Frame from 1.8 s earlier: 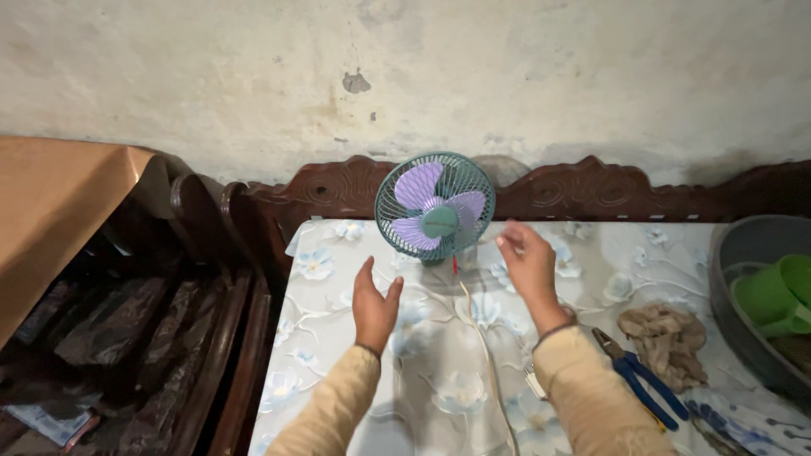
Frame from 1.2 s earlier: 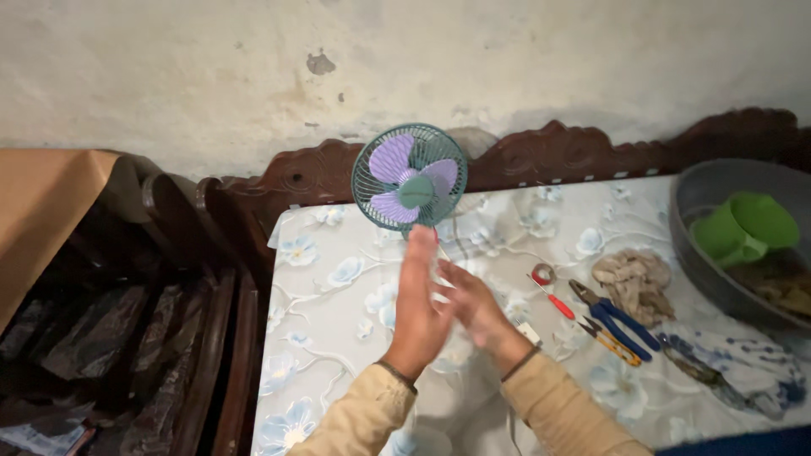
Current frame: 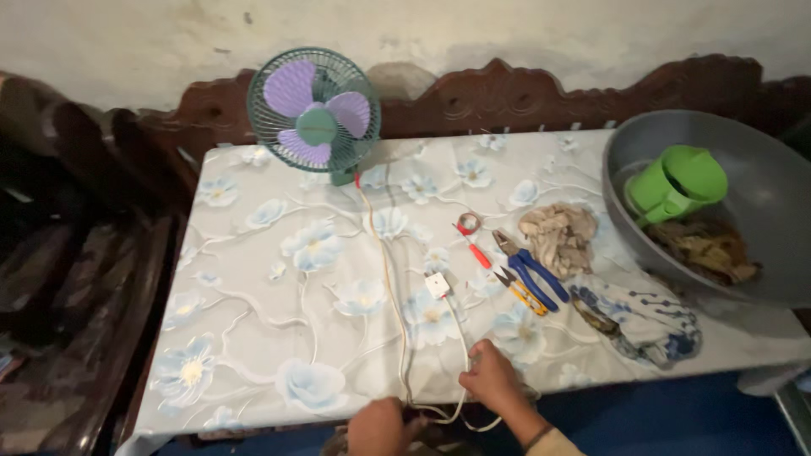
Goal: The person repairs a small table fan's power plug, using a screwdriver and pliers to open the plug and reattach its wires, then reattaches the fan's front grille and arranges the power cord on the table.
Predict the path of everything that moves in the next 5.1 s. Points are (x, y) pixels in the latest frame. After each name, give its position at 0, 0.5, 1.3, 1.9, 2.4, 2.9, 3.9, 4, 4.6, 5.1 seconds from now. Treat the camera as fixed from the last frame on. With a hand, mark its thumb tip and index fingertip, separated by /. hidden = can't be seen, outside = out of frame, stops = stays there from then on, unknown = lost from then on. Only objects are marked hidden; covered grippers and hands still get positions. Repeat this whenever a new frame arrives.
white power cord with plug: (405, 361) (412, 367) (420, 326) (389, 318) (309, 235) (292, 224) (267, 216) stops
crumpled beige rag: (558, 237) (558, 237) (558, 237) (558, 237) (558, 237) (558, 237) (558, 237) (558, 237) (546, 228) (354, 266)
left hand: (427, 424)/(397, 415) (448, 400)/(439, 377) (424, 371)/(416, 387) (291, 297)/(302, 272) (204, 201)/(241, 176) (240, 192)/(255, 176) (411, 240)/(424, 232) (452, 265)/(457, 254) (368, 298)/(359, 280) (278, 272)/(276, 257)
right hand: (457, 370)/(465, 350) (460, 344)/(459, 355) (431, 407)/(428, 402) (433, 353)/(434, 345) (391, 236)/(395, 229) (235, 289)/(241, 248) (422, 247)/(427, 215) (463, 246)/(474, 218) (546, 221)/(550, 200) (368, 283)/(351, 268)

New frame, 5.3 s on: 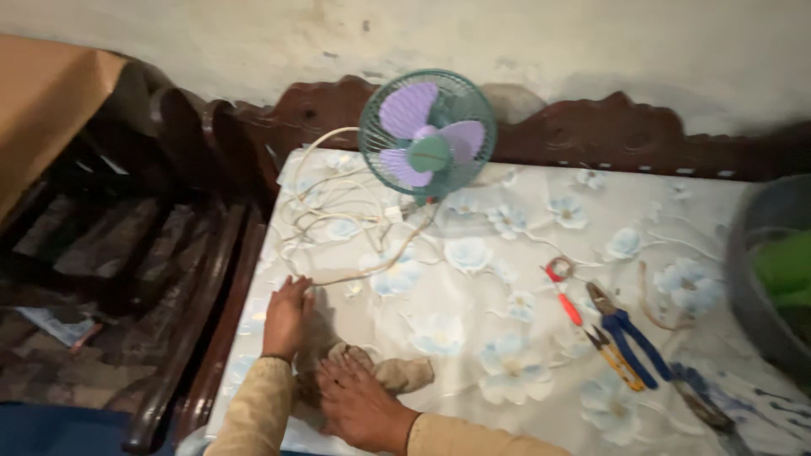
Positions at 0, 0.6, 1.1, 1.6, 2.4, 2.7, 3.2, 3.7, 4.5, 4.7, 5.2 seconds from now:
crumpled beige rag: (374, 371) (557, 293) (528, 321) (496, 245) (661, 281) (540, 283) (609, 340) (556, 236) (691, 257) (684, 270) (684, 270)
blue-handled pliers: (621, 329) (621, 329) (621, 329) (621, 329) (716, 368) (684, 383) (691, 384) (721, 370) stops
red tape roll: (559, 269) (559, 269) (559, 269) (559, 269) (709, 312) stops
left hand: (317, 285)/(316, 269) (327, 302)/(332, 290) (433, 324)/(444, 307) (503, 294)/(503, 266) (502, 295)/(506, 271) (482, 299)/(484, 278) (491, 310)/(493, 292) (480, 277)/(479, 253) (489, 302)/(491, 274) (476, 305)/(475, 274) (400, 295)/(383, 253)
right hand: (323, 415)/(320, 393) (552, 304)/(548, 276) (528, 351)/(524, 332) (480, 263)/(483, 236) (650, 302)/(653, 280) (549, 304)/(543, 287) (600, 373)/(604, 351) (533, 253)/(531, 245) (665, 255)/(679, 246) (620, 267)/(645, 248) (441, 289)/(450, 247)

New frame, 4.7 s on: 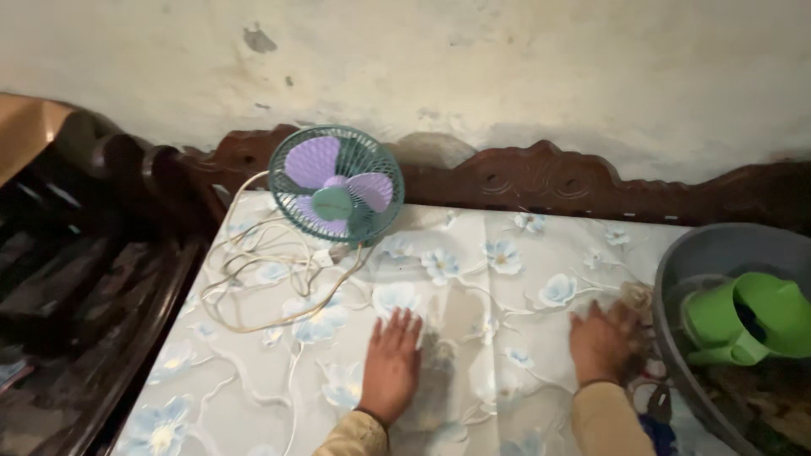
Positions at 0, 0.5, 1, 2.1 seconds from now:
left hand: (416, 351)/(416, 318) (322, 341)/(301, 299) (294, 343)/(268, 298) (299, 308)/(268, 260)
right hand: (570, 312)/(594, 292) (363, 336)/(368, 293) (376, 318)/(389, 276) (387, 292)/(395, 251)

